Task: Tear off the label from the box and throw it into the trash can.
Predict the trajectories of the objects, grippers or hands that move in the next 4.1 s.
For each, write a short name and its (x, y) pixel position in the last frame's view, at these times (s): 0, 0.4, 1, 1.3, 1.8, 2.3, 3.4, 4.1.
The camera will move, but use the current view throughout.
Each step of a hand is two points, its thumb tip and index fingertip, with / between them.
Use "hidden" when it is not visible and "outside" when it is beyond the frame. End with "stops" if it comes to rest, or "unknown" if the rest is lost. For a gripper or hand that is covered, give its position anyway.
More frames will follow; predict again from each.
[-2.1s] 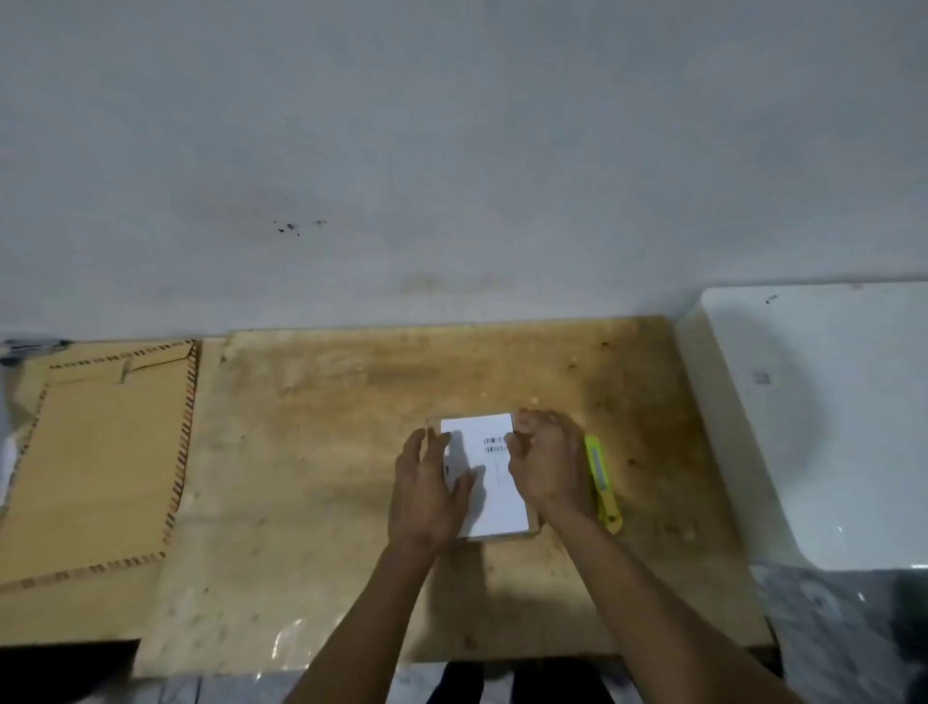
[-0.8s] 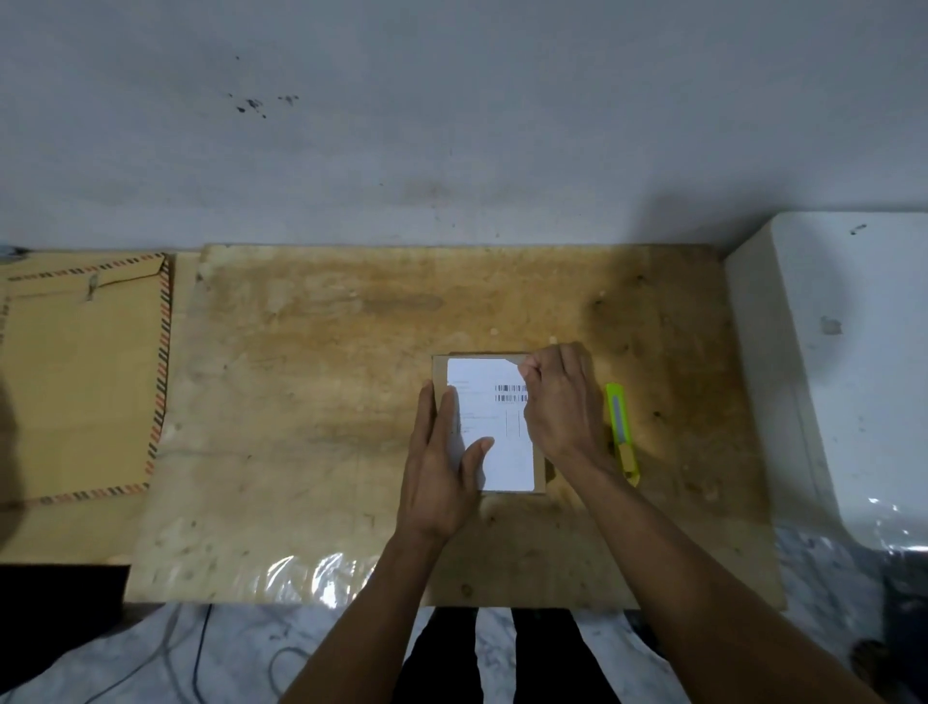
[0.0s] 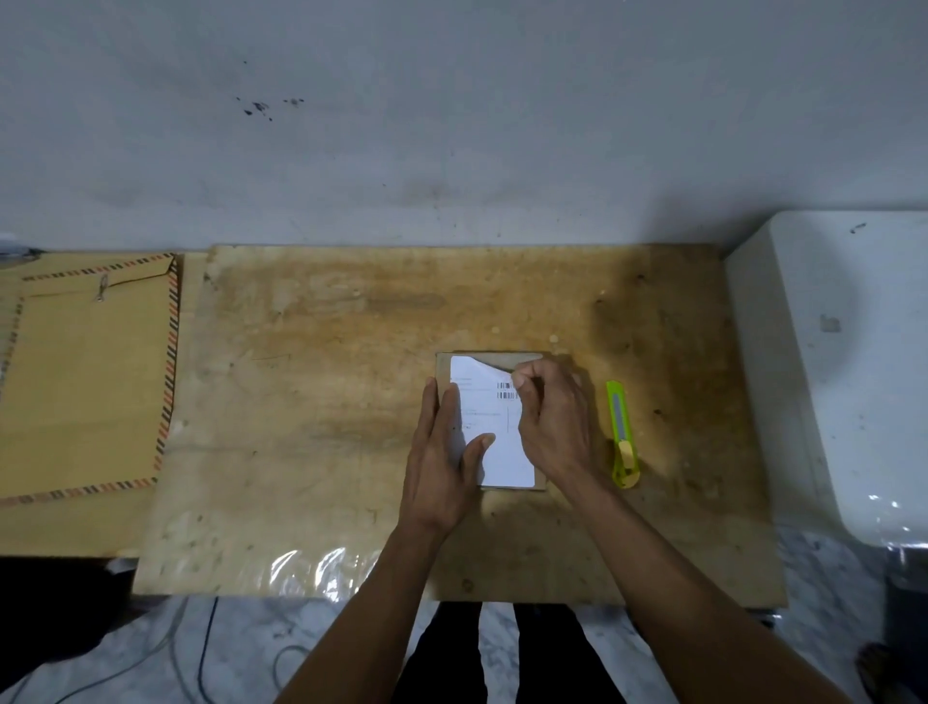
white shipping label: (492, 424) (492, 426) (498, 423) (499, 424) (497, 425) (499, 442) (577, 446) (532, 365)
left hand: (487, 433)/(451, 381) (485, 434)/(449, 382) (459, 432)/(444, 388) (454, 434)/(442, 390) (455, 431)/(443, 389) (446, 433)/(442, 393) (448, 433)/(439, 391) (451, 422)/(445, 392)
right hand: (521, 379)/(520, 386) (530, 380)/(532, 383) (540, 374)/(539, 379) (544, 376)/(542, 370) (521, 395)/(518, 381) (539, 413)/(540, 419) (624, 439)/(626, 438) (598, 381)/(605, 400)

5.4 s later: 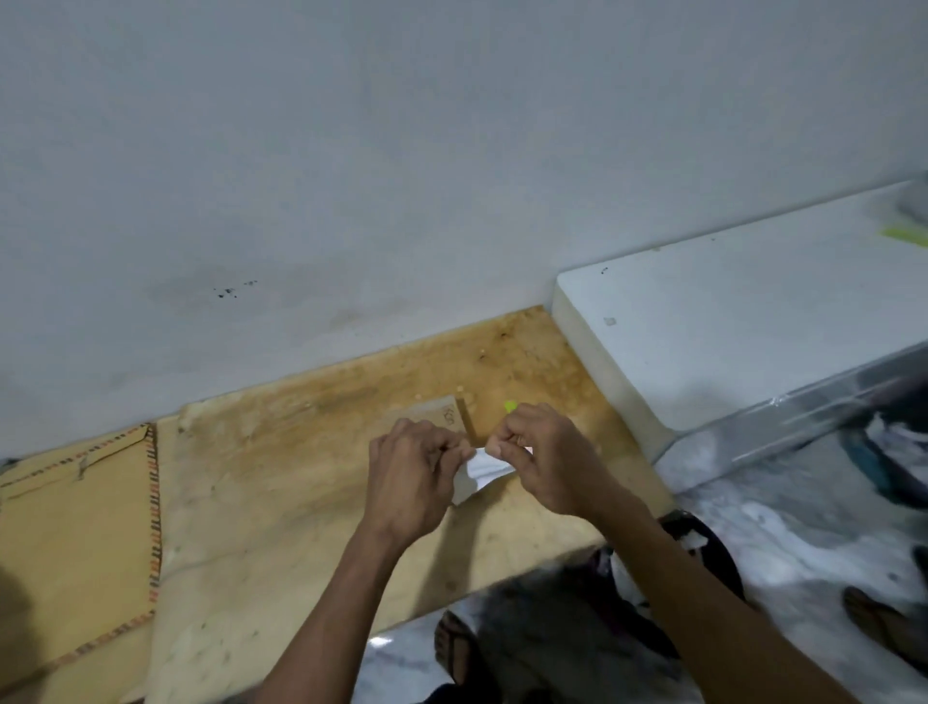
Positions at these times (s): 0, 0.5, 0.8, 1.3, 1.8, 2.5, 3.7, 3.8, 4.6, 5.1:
white shipping label: (483, 470) (492, 483) (536, 497) (546, 482) (596, 469) (735, 507) (729, 502) (721, 503) hidden hidden
left hand: (468, 444)/(465, 460) (464, 451)/(465, 469) (519, 449)/(528, 460) (523, 467)/(527, 480) (576, 452)/(578, 467) (611, 432)/(603, 444) (715, 508)/(705, 507) (714, 505)/(700, 504) (738, 486)/(729, 482) (487, 494)/(488, 487)
right hand: (495, 446)/(499, 452) (573, 431)/(571, 438) (541, 443)/(540, 447) (549, 462)/(545, 459) (608, 451)/(604, 460) (772, 498)/(760, 502) (759, 519)/(758, 521) (755, 522)/(754, 524) (802, 496)/(797, 491) (573, 480)/(570, 466)

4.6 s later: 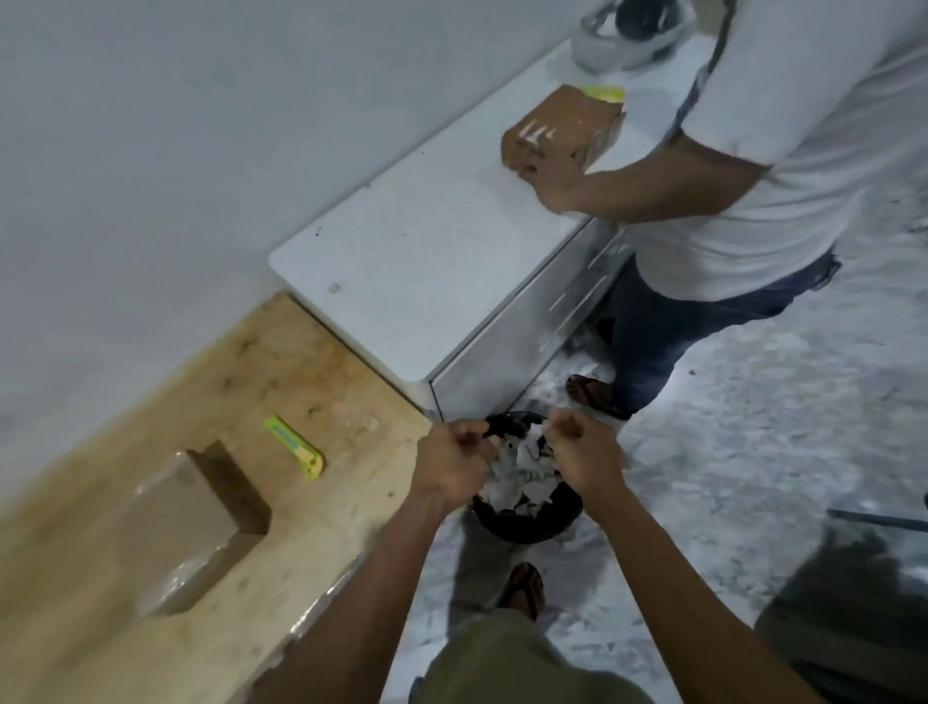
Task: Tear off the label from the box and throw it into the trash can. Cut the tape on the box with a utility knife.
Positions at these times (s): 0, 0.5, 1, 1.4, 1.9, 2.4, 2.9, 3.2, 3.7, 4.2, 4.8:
small brown cardboard box: (186, 531) (186, 531) (186, 531) (186, 531) (204, 529) (204, 525) stops
yellow-green utility knife: (296, 446) (296, 446) (296, 446) (285, 437) (293, 437) (164, 441) (147, 446) (137, 471) (140, 478) (141, 477) (155, 458)
left hand: (489, 441)/(485, 437) (197, 607)/(202, 594) (99, 624)/(94, 613) (143, 527)/(104, 535) (166, 523)/(124, 529) (160, 524)/(121, 531) stops
right hand: (549, 421)/(548, 415) (294, 540)/(291, 522) (209, 517)/(205, 508) (272, 447)/(271, 437) (280, 451)/(281, 443) (132, 453)/(122, 440) (123, 447)/(130, 447) (113, 469)/(95, 462) (111, 469)/(97, 469) (109, 468)/(97, 469) (129, 455)/(116, 452)

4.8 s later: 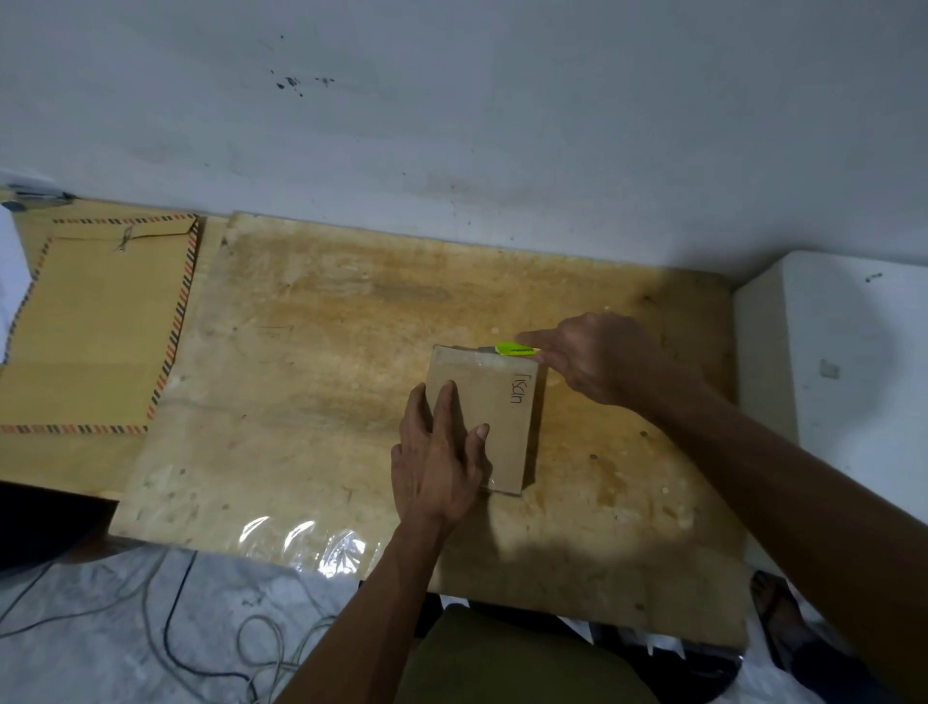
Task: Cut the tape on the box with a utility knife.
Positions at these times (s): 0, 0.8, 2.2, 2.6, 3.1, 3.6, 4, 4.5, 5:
small brown cardboard box: (480, 420) (479, 419) (469, 429) (448, 425) stops
yellow-green utility knife: (521, 350) (569, 360) (550, 453) (524, 374) (547, 383) (537, 448) (534, 444) (533, 434) (523, 448)
left hand: (481, 425)/(446, 384) (482, 423)/(446, 384) (462, 416)/(460, 341) (432, 447)/(389, 382) (441, 448)/(406, 374) (469, 448)/(446, 376) stops
right hand: (532, 353)/(519, 330) (581, 362)/(559, 334) (544, 460)/(537, 458) (525, 385)/(517, 403) (543, 395)/(534, 419) (539, 455)/(548, 421) (538, 450)/(547, 412) (534, 441)/(544, 406) (529, 466)/(526, 440)

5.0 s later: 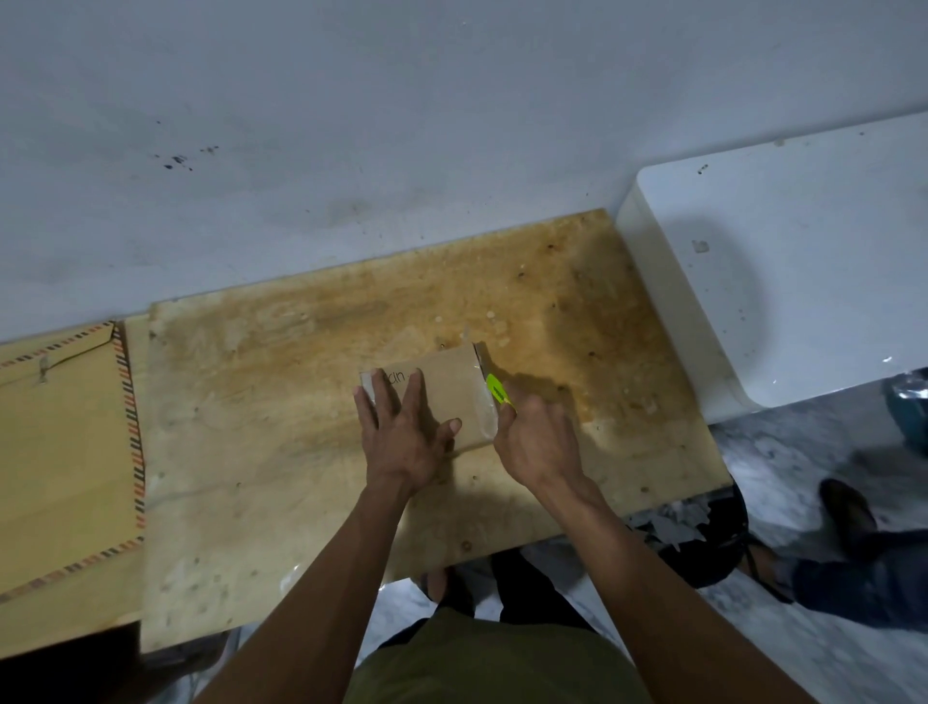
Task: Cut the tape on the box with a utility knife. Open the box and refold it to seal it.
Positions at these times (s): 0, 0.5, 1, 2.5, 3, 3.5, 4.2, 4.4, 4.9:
small brown cardboard box: (431, 404) (429, 406) (432, 407) (436, 403) (436, 403) (430, 407) (426, 410) (426, 406) (423, 377)
yellow-green utility knife: (499, 390) (508, 417) (516, 455) (559, 370) (559, 356) (563, 380) stops
left hand: (457, 417)/(411, 369) (459, 419)/(411, 369) (446, 427)/(412, 372) (439, 416)/(409, 371) (437, 416)/(405, 372) (395, 432)/(351, 401) (343, 409)/(371, 395) (319, 378)/(370, 363) (366, 327)/(338, 308)
right hand: (509, 404)/(499, 387) (520, 441)/(509, 408) (531, 476)/(521, 438) (561, 379)/(564, 360) (524, 382)/(523, 363) (495, 405)/(504, 368) (502, 385)/(493, 357) (499, 354)/(489, 326) (453, 315)/(446, 296)

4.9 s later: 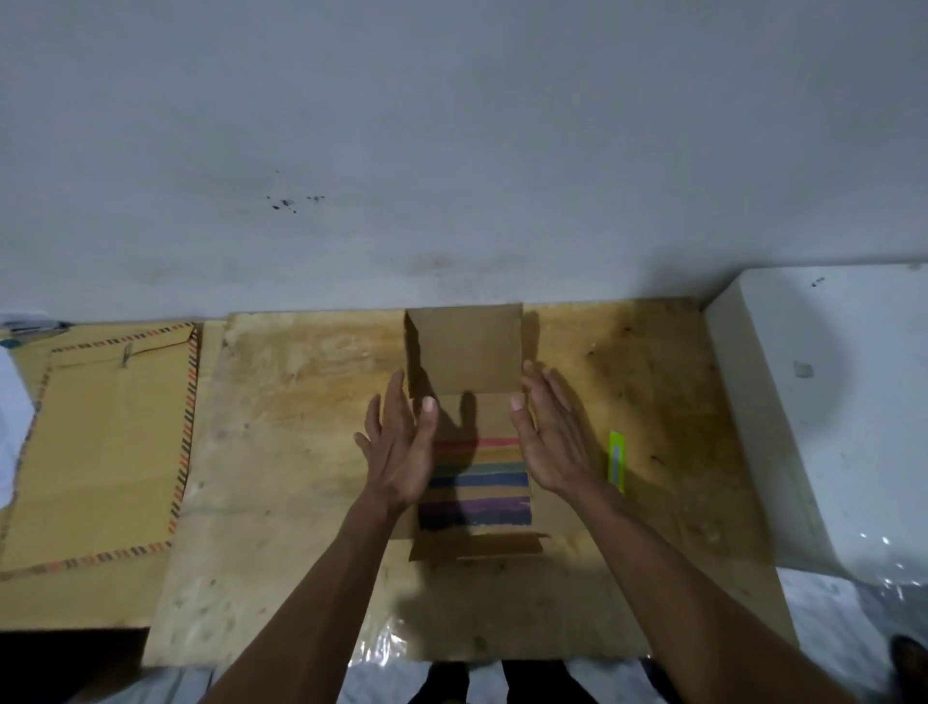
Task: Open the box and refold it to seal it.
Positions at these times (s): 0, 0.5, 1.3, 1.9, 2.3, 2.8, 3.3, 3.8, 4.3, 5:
small brown cardboard box: (473, 457) (475, 460) (473, 476) (471, 479) (468, 485) (468, 479) (473, 470) (472, 462) (468, 463) (471, 481)
left hand: (427, 399)/(402, 366) (478, 470)/(432, 388) (462, 580)/(415, 455) (463, 576)/(377, 477) (467, 552)/(416, 479) (441, 505)/(432, 462) (428, 447)/(409, 411) (428, 415)/(382, 389) (362, 410)/(391, 392) (355, 431)/(413, 426)
right hand: (517, 398)/(512, 373) (494, 446)/(518, 386) (505, 569)/(534, 446) (503, 565)/(564, 467) (502, 526)/(554, 466) (500, 502)/(504, 464) (523, 449)/(526, 417) (518, 403)/(561, 389) (564, 402)/(539, 392) (561, 411)/(530, 399)

